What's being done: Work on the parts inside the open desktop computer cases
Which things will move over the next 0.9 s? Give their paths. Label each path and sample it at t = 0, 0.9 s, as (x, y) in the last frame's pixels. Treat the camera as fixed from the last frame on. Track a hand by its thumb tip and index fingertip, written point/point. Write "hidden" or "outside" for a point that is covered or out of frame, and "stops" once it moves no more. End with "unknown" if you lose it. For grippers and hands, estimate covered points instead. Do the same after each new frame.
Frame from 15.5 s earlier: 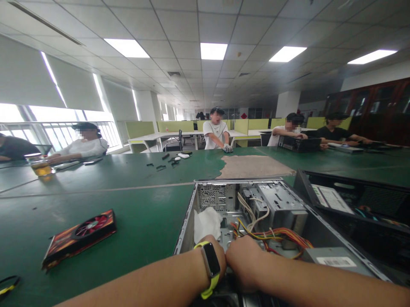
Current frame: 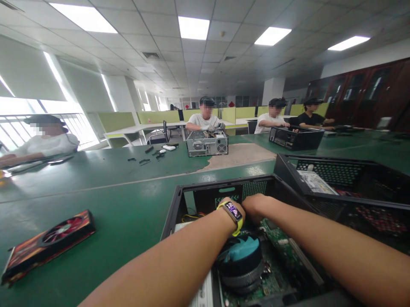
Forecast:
right hand: (263, 231)/(251, 216) (258, 229)/(257, 222)

